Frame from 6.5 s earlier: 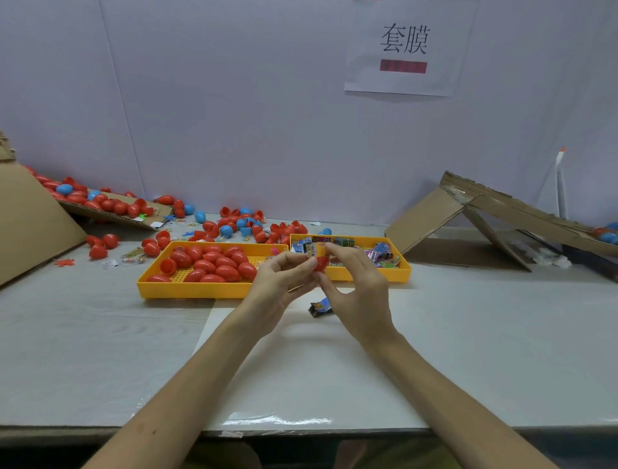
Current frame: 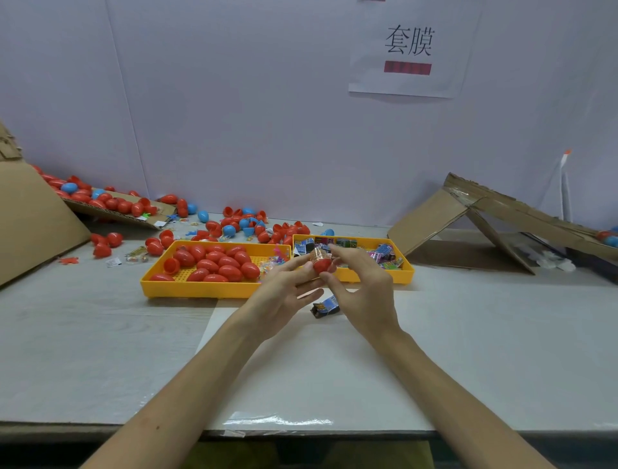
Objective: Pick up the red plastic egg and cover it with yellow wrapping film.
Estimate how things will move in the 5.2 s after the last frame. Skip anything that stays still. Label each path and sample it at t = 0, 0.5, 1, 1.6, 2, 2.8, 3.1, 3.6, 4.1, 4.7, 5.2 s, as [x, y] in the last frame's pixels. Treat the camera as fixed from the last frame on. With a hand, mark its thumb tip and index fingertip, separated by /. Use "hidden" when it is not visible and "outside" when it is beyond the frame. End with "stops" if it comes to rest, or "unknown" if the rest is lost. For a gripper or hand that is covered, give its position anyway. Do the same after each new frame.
left hand: [316, 271]/[319, 257] [315, 272]/[317, 256] [323, 270]/[323, 255] [331, 279]/[327, 254] [328, 275]/[324, 252] [321, 266]/[322, 246] [320, 263]/[319, 246] [316, 259]/[319, 247] [316, 261]/[318, 246] [313, 255]/[320, 243] [315, 255]/[322, 243]

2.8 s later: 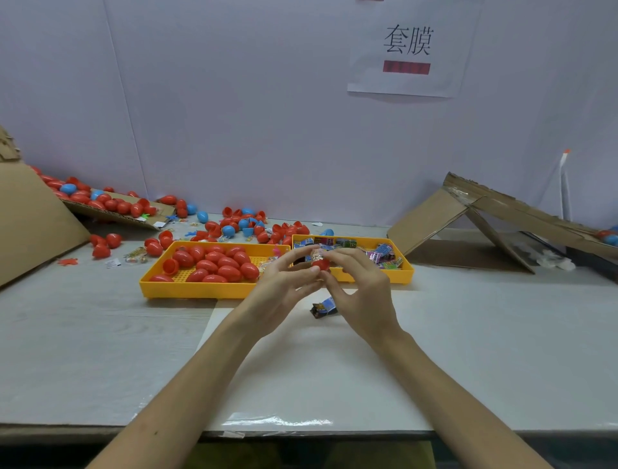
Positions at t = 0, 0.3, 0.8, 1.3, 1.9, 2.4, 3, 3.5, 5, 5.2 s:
red plastic egg: [322, 263] [321, 262] [324, 260] [323, 262] [321, 261] [320, 262] [318, 262] [318, 262] [347, 258] [350, 236]
yellow wrapping film: [318, 257] [319, 255] [320, 254] [320, 256] [318, 257] [319, 259] [319, 263] [320, 265] [352, 260] [355, 238]
left hand: [321, 266]/[322, 246] [319, 263]/[319, 247] [316, 259]/[318, 247] [316, 262]/[317, 246] [312, 256]/[319, 244] [314, 256]/[321, 244] [313, 264]/[319, 244] [316, 259]/[322, 248] [332, 283]/[324, 258] [332, 311]/[335, 291]
right hand: [324, 272]/[327, 248] [320, 277]/[327, 253] [326, 271]/[333, 247] [327, 271]/[334, 251] [321, 274]/[329, 244] [327, 274]/[333, 253] [336, 261]/[331, 242] [327, 270]/[322, 249] [359, 249]/[351, 249] [362, 231]/[353, 231]

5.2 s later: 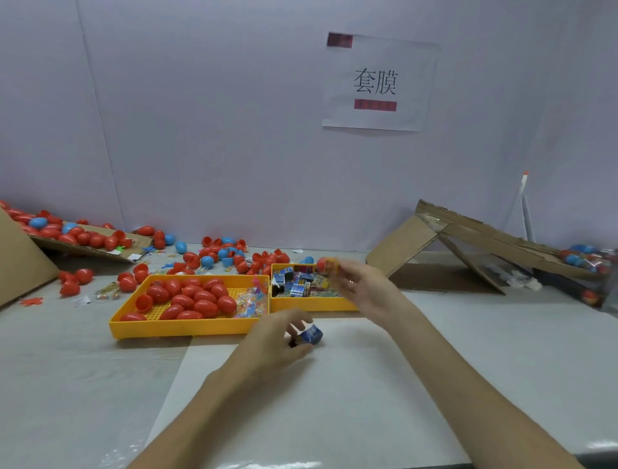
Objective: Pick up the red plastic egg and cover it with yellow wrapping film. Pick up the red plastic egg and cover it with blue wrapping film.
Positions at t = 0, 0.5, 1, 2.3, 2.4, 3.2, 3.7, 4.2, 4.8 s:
blue wrapping film: hidden hidden [310, 332] [331, 303] [327, 302] [326, 305] [314, 314] [312, 315] [321, 302]
red plastic egg: [227, 305] [227, 305] [227, 305] hidden hidden [252, 295] [294, 318] [286, 312] [288, 305]
left hand: [310, 343]/[313, 322] [303, 341]/[309, 314] [306, 342]/[309, 315] [234, 304]/[239, 288] [233, 303]/[239, 289] [267, 282]/[269, 281] [316, 329]/[305, 318] [306, 315]/[301, 311] [289, 292]/[298, 298]
right hand: [338, 260]/[330, 261] [327, 283]/[331, 303] [307, 330]/[319, 331] [334, 300]/[328, 293] [329, 302]/[326, 291] [329, 304]/[324, 293] [314, 316]/[313, 301] [313, 319]/[309, 302] [326, 305]/[320, 291]

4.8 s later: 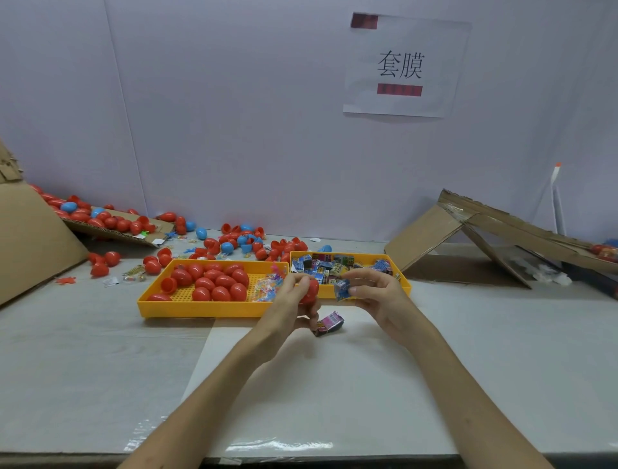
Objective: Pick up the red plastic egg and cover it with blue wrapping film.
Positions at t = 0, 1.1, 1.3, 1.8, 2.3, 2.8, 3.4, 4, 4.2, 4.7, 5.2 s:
blue wrapping film: [342, 289] [330, 292] [332, 293] [326, 297] [323, 298] [323, 300] [323, 302] [321, 301] [315, 294] [307, 283] [308, 280]
red plastic egg: [309, 291] [313, 299] [314, 299] [312, 301] [312, 302] [311, 303] [313, 305] [312, 309] [308, 302] [302, 294] [306, 291]
left hand: [310, 279]/[318, 285] [314, 284]/[324, 298] [314, 284]/[322, 301] [313, 277]/[318, 303] [312, 278]/[322, 299] [311, 279]/[322, 299] [313, 281]/[324, 302] [319, 291]/[320, 309] [311, 287]/[316, 305] [300, 280]/[315, 297] [300, 279]/[320, 298]
right hand: [346, 293]/[340, 279] [335, 294]/[330, 280] [334, 290]/[331, 280] [330, 290]/[329, 288] [324, 293]/[326, 285] [324, 294]/[323, 290] [324, 296]/[322, 291] [319, 297]/[321, 292] [316, 289]/[334, 290] [301, 303]/[311, 287] [309, 297]/[314, 286]

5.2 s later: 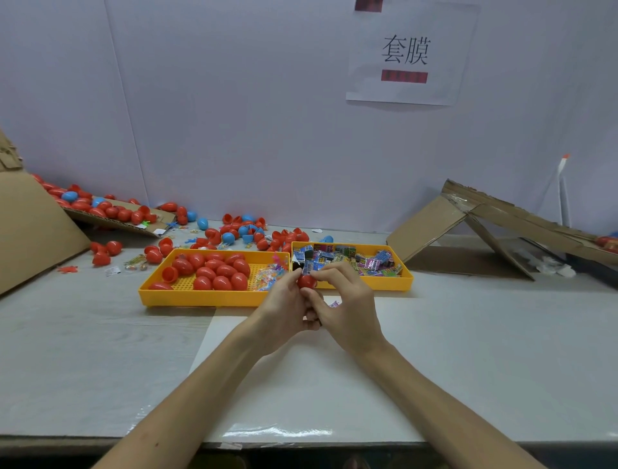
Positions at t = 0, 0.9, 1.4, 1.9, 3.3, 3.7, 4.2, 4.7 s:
blue wrapping film: [309, 270] [310, 259] [310, 257] [311, 257] [312, 260] stops
red plastic egg: [307, 280] [311, 269] [312, 268] [314, 268] stops
left hand: [301, 269]/[321, 288] [307, 264]/[325, 265] [308, 263]/[324, 262] [307, 255]/[330, 264] [305, 255]/[335, 262] [312, 258]/[339, 268] stops
right hand: [309, 287]/[315, 275] [319, 280]/[322, 257] [320, 278]/[324, 254] [320, 279]/[325, 261] [317, 281]/[324, 261] [320, 282]/[324, 268] [319, 278]/[324, 260] [323, 278]/[328, 264]

